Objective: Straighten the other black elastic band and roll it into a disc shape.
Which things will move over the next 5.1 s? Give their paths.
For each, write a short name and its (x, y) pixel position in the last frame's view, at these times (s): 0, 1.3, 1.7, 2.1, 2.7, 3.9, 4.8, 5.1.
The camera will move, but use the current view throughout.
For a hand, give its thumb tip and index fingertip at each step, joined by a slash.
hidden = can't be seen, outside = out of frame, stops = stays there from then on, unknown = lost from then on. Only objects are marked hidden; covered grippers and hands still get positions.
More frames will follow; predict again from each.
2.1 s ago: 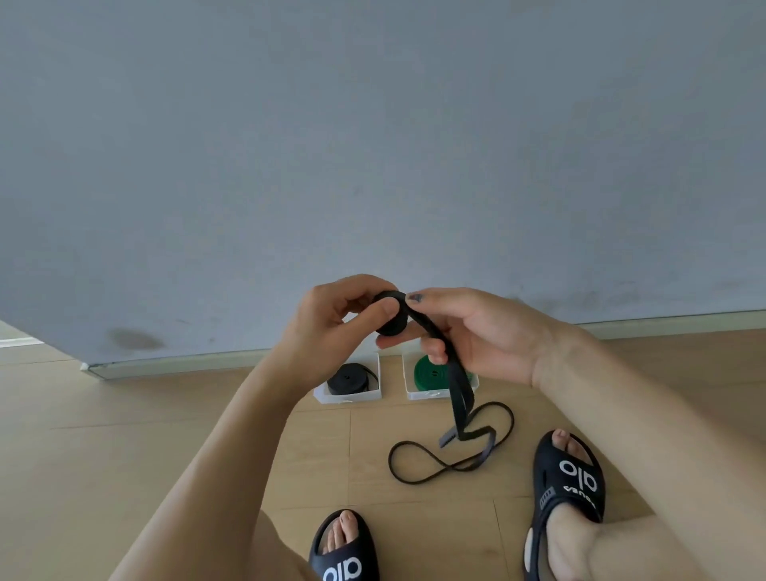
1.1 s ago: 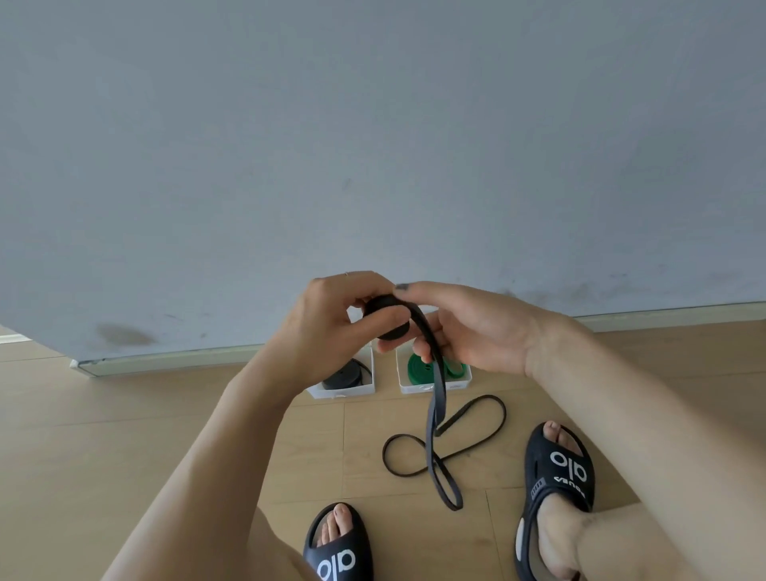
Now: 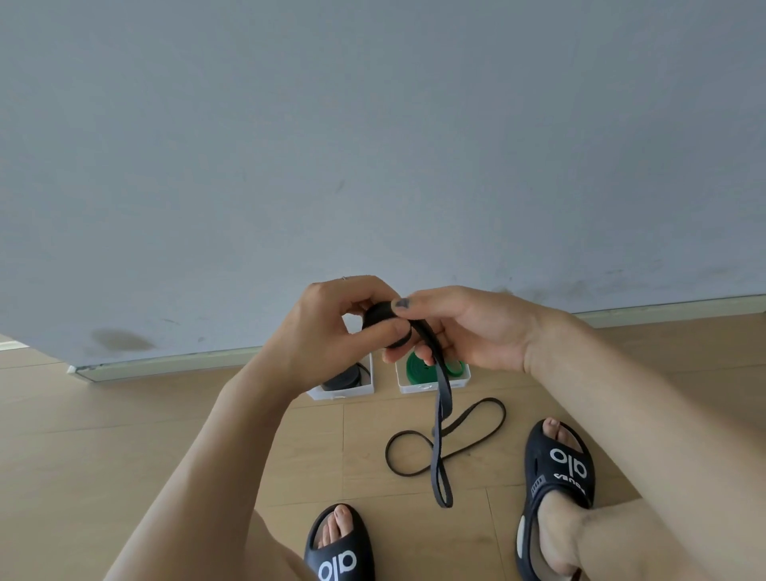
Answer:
black elastic band: (389, 325) (364, 326) (360, 307) (350, 299) (363, 341) (374, 338) (386, 350) (372, 330)
left hand: (397, 325)/(397, 323) (373, 311)/(376, 316) (359, 286)/(369, 294) (347, 280)/(359, 284) (374, 335)/(375, 334) (386, 329)/(384, 334) (387, 337)/(391, 340) (373, 313)/(379, 313)
right hand: (389, 312)/(382, 336) (405, 334)/(412, 328) (390, 311)/(407, 315) (382, 277)/(388, 311) (372, 317)/(382, 338) (381, 309)/(367, 344) (391, 321)/(396, 342) (387, 305)/(366, 332)

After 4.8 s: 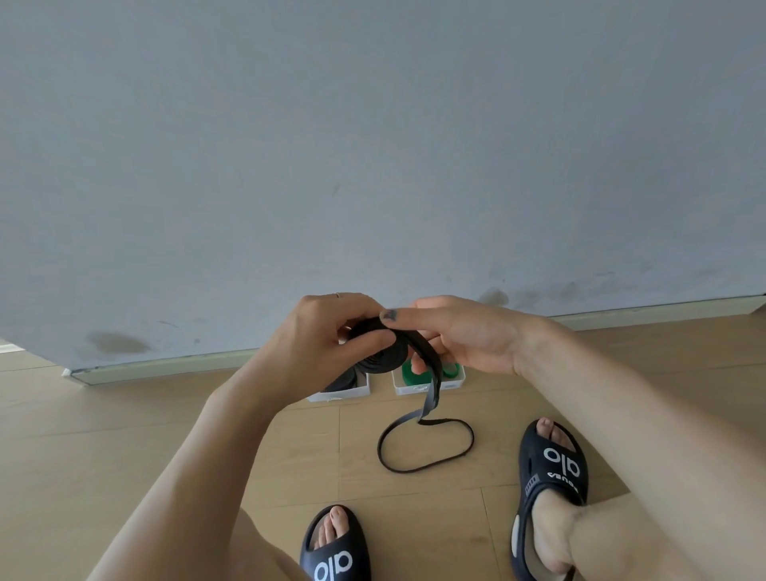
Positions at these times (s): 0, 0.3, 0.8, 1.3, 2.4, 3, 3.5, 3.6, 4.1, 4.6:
black elastic band: (381, 347) (367, 327) (374, 336) (372, 342) (367, 349) (365, 343) (371, 344) (371, 344) (377, 347) (357, 345)
left hand: (381, 335)/(385, 337) (367, 311)/(373, 311) (375, 318)/(379, 321) (380, 325)/(377, 332) (380, 345)/(374, 345) (376, 321)/(382, 320) (377, 325)/(381, 328) (376, 324)/(378, 325) (377, 335)/(378, 329) (362, 332)/(367, 334)
right hand: (385, 319)/(390, 340) (381, 303)/(361, 330) (381, 300)/(368, 339) (379, 312)/(364, 345) (363, 320)/(362, 354) (379, 314)/(369, 346) (378, 310)/(368, 345) (377, 315)/(366, 343) (378, 323)/(375, 354) (400, 326)/(401, 325)

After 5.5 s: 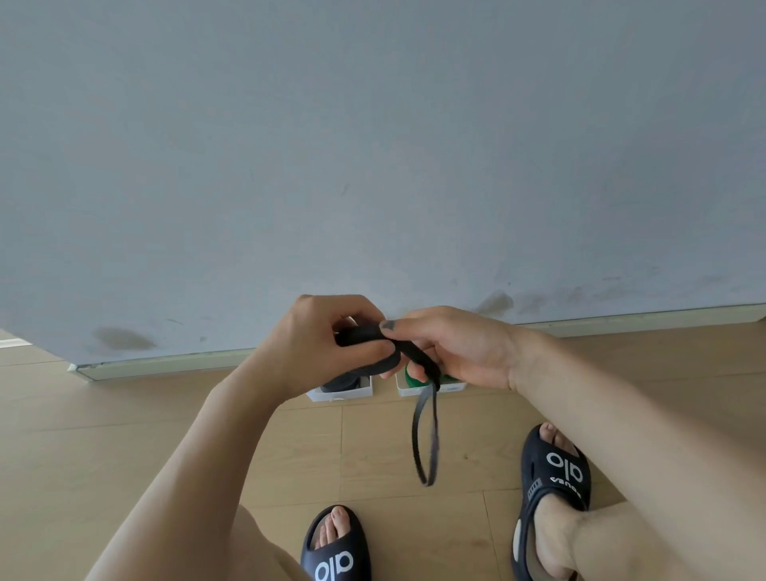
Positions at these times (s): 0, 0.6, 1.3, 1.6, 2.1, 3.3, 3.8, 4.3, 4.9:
black elastic band: (370, 351) (384, 362) (374, 350) (378, 360) (376, 361) (385, 370) (379, 376) (363, 345) (373, 374)
left hand: (381, 345)/(382, 337) (390, 345)/(382, 351) (381, 323)/(385, 325) (389, 342)/(386, 350) (386, 336)/(390, 337) (397, 356)/(389, 357) (399, 357)/(397, 358) (365, 312)/(371, 315) (390, 348)/(382, 353)
right hand: (382, 330)/(378, 357) (372, 327)/(376, 365) (389, 313)/(373, 349) (384, 321)/(377, 362) (389, 325)/(375, 357) (377, 334)/(386, 371) (388, 348)/(388, 366) (396, 312)/(399, 338) (375, 323)/(393, 373)

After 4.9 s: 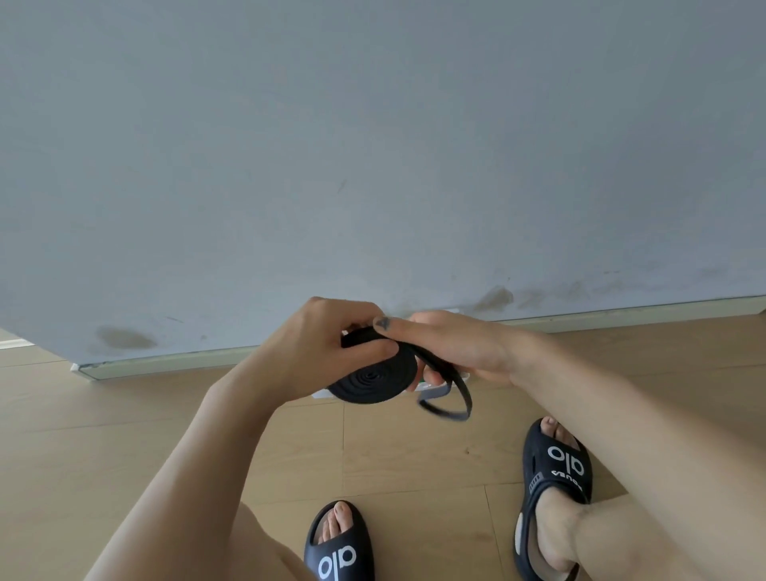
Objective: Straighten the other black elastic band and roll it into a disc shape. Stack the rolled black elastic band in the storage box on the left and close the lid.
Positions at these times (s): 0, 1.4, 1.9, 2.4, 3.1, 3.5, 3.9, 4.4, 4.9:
black elastic band: (372, 369) (383, 362) (377, 391) (381, 375) (383, 365) (365, 369) (356, 355) (348, 315) (356, 311)
left hand: (389, 343)/(381, 348) (393, 345)/(390, 340) (403, 365)/(387, 369) (401, 354)/(388, 360) (395, 348)/(391, 345) (379, 339)/(377, 343) (357, 310)/(361, 320) (333, 273)/(348, 279) (336, 277)/(351, 288)
right hand: (373, 318)/(392, 368) (383, 325)/(378, 358) (384, 349)/(393, 381) (386, 345)/(396, 377) (394, 342)/(391, 362) (398, 331)/(420, 342) (403, 313)/(425, 330) (397, 298)/(383, 271) (390, 287)/(395, 287)

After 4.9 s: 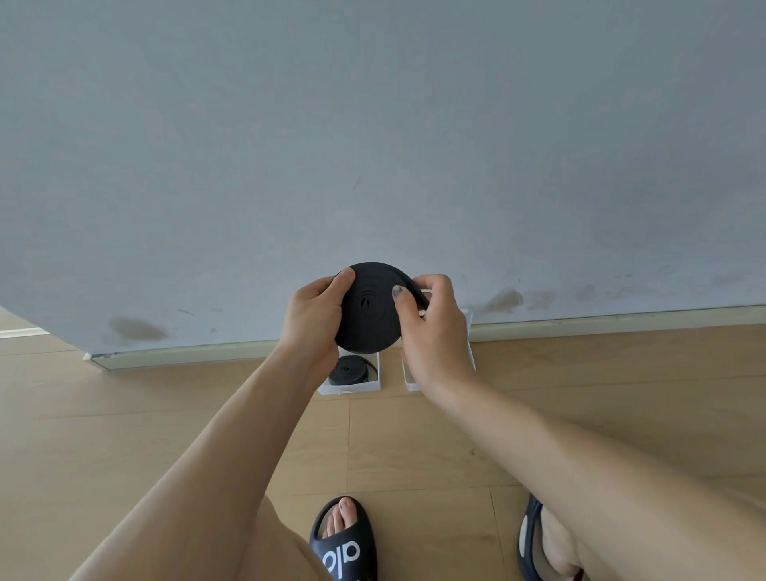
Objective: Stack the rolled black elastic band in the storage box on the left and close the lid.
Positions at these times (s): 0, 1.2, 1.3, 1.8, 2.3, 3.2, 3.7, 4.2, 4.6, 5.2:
black elastic band: (369, 307) (348, 364) stops
left hand: (350, 273)/(364, 284) (344, 367)/(325, 350) (338, 368)/(321, 354) (338, 375)/(322, 374) (331, 384)/(318, 373) (326, 365)/(318, 375) (334, 368)/(333, 359) (331, 366)/(329, 363) (330, 366)/(332, 370) (341, 372)/(332, 366)
right hand: (404, 283)/(408, 284) (372, 353)/(374, 359) (368, 353)/(370, 358) (357, 355)/(363, 356) (355, 358)/(365, 361) (351, 364)/(363, 361) (351, 356)/(363, 354) (353, 359)/(363, 354) (354, 357)/(362, 357) (357, 355)/(369, 367)

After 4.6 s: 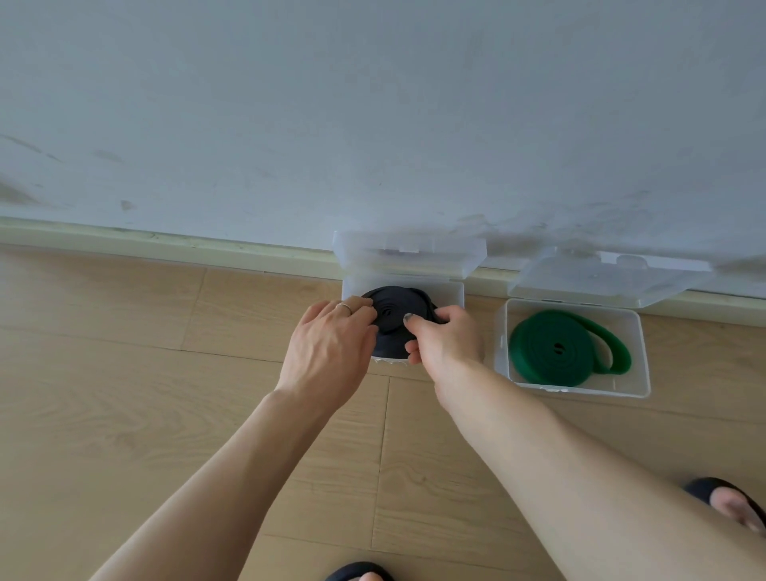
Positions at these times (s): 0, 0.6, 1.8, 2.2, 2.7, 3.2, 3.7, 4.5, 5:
black elastic band: (397, 319) (396, 319) (403, 342) hidden hidden hidden hidden hidden hidden
left hand: (364, 323)/(365, 326) (386, 341)/(366, 318) (387, 347)/(357, 298) (390, 370)/(366, 311) (398, 352)/(379, 300) (394, 328)/(386, 291) (356, 365)/(363, 301) (351, 360)/(367, 325) (475, 353)/(455, 266)
right hand: (413, 312)/(426, 314) (421, 312)/(440, 338) (473, 341)/(447, 291) (426, 375)/(428, 294) (426, 354)/(422, 284) (430, 380)/(425, 297) (439, 382)/(435, 314) (456, 363)/(411, 329) (539, 303)/(533, 254)

